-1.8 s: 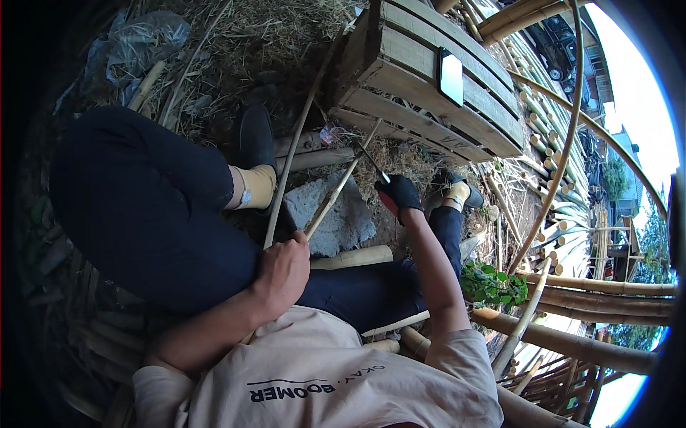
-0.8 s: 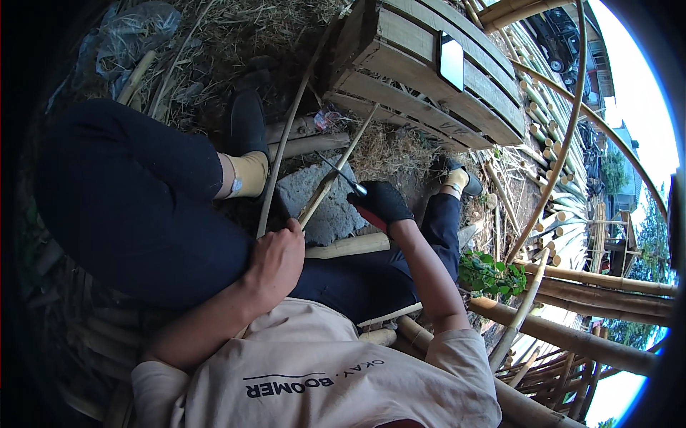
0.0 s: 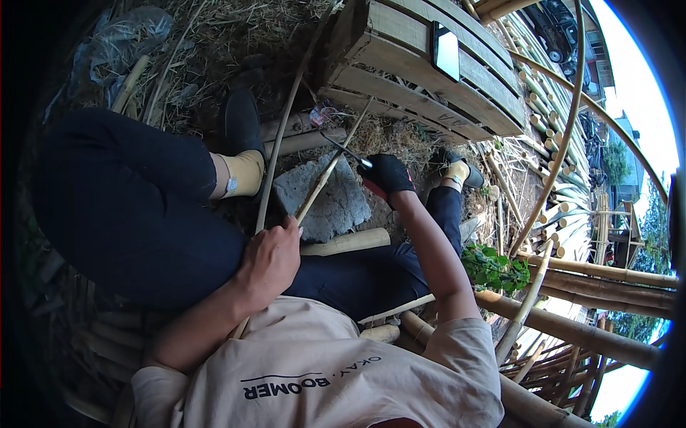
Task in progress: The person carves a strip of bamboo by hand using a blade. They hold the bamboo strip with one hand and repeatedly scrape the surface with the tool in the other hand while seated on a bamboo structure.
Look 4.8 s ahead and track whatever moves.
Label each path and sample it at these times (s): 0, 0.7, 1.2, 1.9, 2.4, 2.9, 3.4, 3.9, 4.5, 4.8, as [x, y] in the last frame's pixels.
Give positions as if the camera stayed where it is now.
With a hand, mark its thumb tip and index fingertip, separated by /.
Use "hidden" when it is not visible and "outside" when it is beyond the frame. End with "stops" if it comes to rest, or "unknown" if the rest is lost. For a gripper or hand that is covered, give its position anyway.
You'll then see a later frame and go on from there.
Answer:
metal carving knife: [355, 156] [353, 160] [362, 152] [370, 143] [372, 142] [374, 138] [348, 185] [342, 192] [348, 175] [350, 167]
right hand: [361, 169]/[366, 169] [356, 176]/[362, 174] [371, 169]/[376, 166] [378, 162]/[380, 158] [381, 160]/[384, 157] [385, 157]/[386, 154] [353, 209]/[361, 203] [345, 202]/[350, 200] [351, 188]/[356, 190] [361, 176]/[366, 176]

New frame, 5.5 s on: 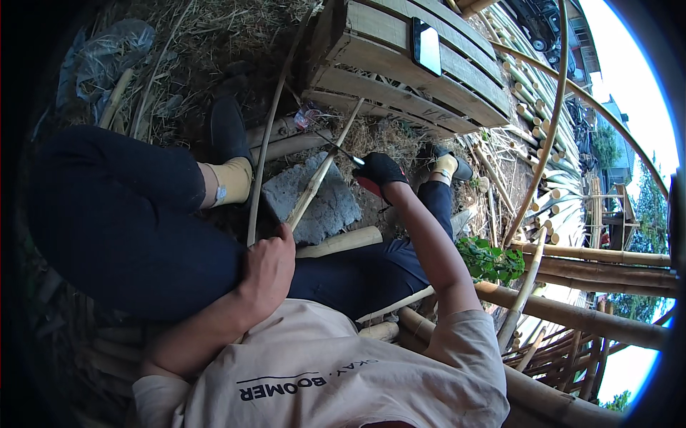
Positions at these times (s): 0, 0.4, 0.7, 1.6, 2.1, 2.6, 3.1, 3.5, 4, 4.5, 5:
metal carving knife: [348, 154] [341, 171] [347, 156] [331, 174] [353, 148] [360, 138] [340, 153] [346, 161] [334, 163] [342, 157] [363, 135]
right hand: [353, 176]/[361, 172] [348, 196]/[356, 192] [351, 179]/[359, 176] [347, 190]/[352, 186] [363, 172]/[368, 167] [363, 160]/[371, 156] [358, 165]/[362, 160] [356, 173]/[362, 168] [343, 184]/[350, 177] [353, 176]/[360, 171] [370, 158]/[375, 154]

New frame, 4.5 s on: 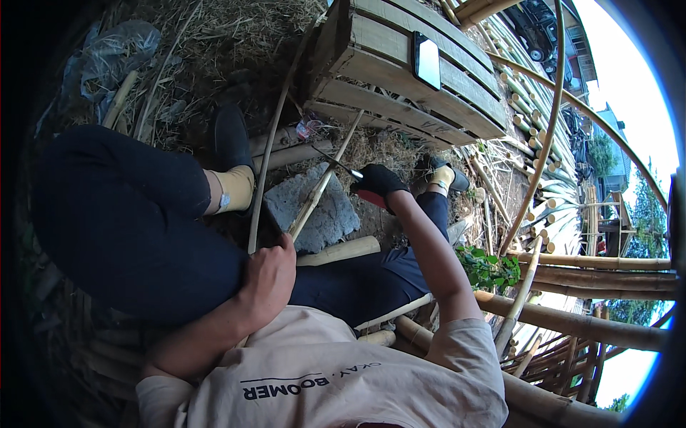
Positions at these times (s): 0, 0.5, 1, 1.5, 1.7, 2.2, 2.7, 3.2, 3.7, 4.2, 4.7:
metal carving knife: [345, 168] [366, 146] [353, 147] [352, 150] [365, 147] [356, 156] [372, 154] [342, 189] [340, 188] [347, 171] [342, 189]
left hand: [282, 257]/[282, 234] [287, 255]/[287, 234] [285, 253]/[286, 234] [284, 256]/[283, 237] [289, 258]/[288, 238] [285, 257]/[285, 236] [288, 260]/[288, 238] [287, 256]/[287, 235] [288, 255]/[287, 238] [290, 251]/[284, 246] [293, 249]/[286, 249]
right hand: [356, 187]/[362, 181] [372, 169]/[377, 165] [369, 167]/[372, 164] [368, 169]/[371, 166] [372, 171]/[377, 166] [364, 174]/[370, 170] [378, 177]/[385, 173] [346, 212]/[357, 200] [335, 207]/[345, 210] [349, 188]/[355, 189] [345, 203]/[352, 203]

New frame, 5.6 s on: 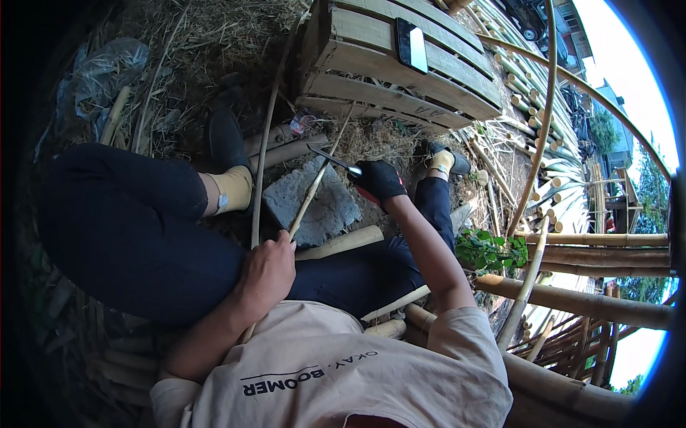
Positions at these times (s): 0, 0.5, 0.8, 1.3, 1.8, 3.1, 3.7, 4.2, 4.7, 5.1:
tapered pale bamboo strip: [298, 218] [296, 218] [295, 219] [290, 225] [279, 221] [262, 216] [270, 218] [273, 212] stops
metal carving knife: [343, 164] [341, 151] [332, 161] [367, 190] [355, 199] [270, 238] [275, 242] [283, 228] [280, 226] [276, 217]
left hand: [292, 244]/[284, 248] [292, 245]/[283, 247] [295, 247]/[283, 247] [285, 234]/[289, 230] [281, 226]/[282, 231] [231, 260]/[232, 293] [245, 278]/[243, 309] [244, 281]/[241, 307] [242, 277]/[245, 311] [247, 275]/[249, 312]
right hand: [350, 176]/[356, 173] [356, 160]/[360, 157] [343, 176]/[348, 173] [349, 214]/[356, 211] [329, 221]/[334, 220] [280, 249]/[281, 236] [287, 241]/[282, 230] [294, 224]/[290, 210] [300, 231]/[300, 220] [290, 222]/[291, 214]

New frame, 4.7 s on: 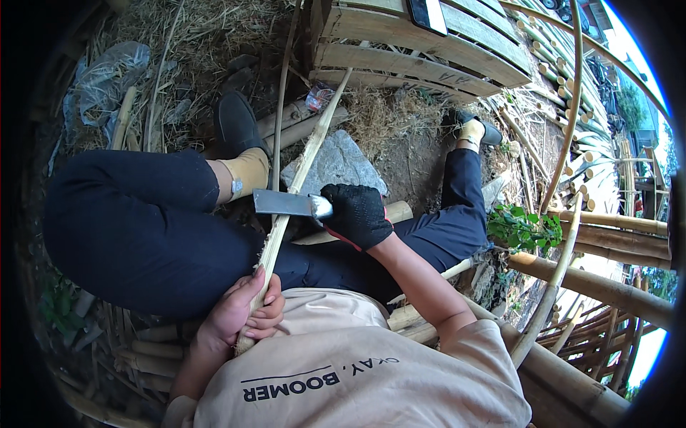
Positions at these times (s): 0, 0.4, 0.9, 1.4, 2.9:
metal carving knife: [302, 205] [297, 197] [347, 150] [312, 203] [319, 158]
left hand: [258, 264]/[262, 300] [264, 261]/[266, 300] [261, 266]/[267, 301] [271, 267]/[289, 288] [270, 266]/[281, 289]
right hand: [323, 210]/[323, 199] [312, 201]/[313, 192] [346, 168]/[352, 164] [320, 214]/[324, 207] [334, 169]/[337, 164]

